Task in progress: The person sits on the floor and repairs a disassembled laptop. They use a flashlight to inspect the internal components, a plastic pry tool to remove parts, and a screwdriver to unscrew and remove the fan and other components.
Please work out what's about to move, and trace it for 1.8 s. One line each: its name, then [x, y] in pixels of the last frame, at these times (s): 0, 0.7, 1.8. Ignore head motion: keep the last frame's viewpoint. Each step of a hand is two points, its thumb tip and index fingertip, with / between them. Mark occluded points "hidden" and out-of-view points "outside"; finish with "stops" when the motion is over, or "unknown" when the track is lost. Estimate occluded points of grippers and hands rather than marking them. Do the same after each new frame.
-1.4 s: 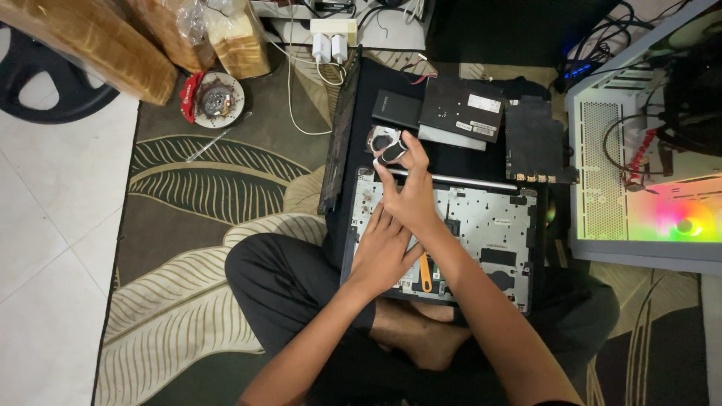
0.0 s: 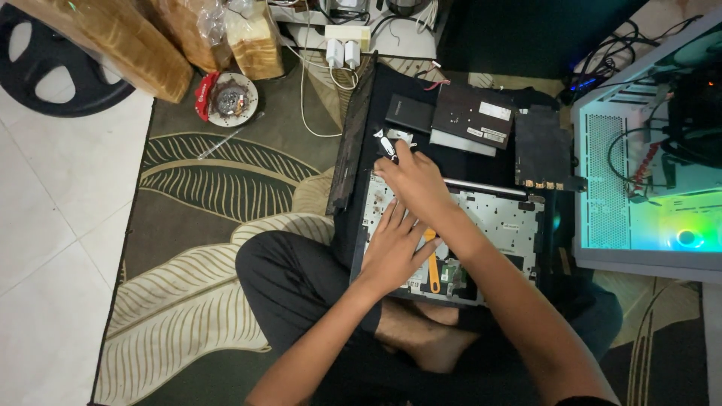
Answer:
small black and white flashlight: [387, 145] [495, 87] [396, 308]
left hand: [441, 240]/[433, 215] [445, 241]/[440, 210] [390, 288]/[407, 288]
right hand: [381, 170]/[383, 167] [470, 122]/[475, 121] [422, 330]/[421, 305]

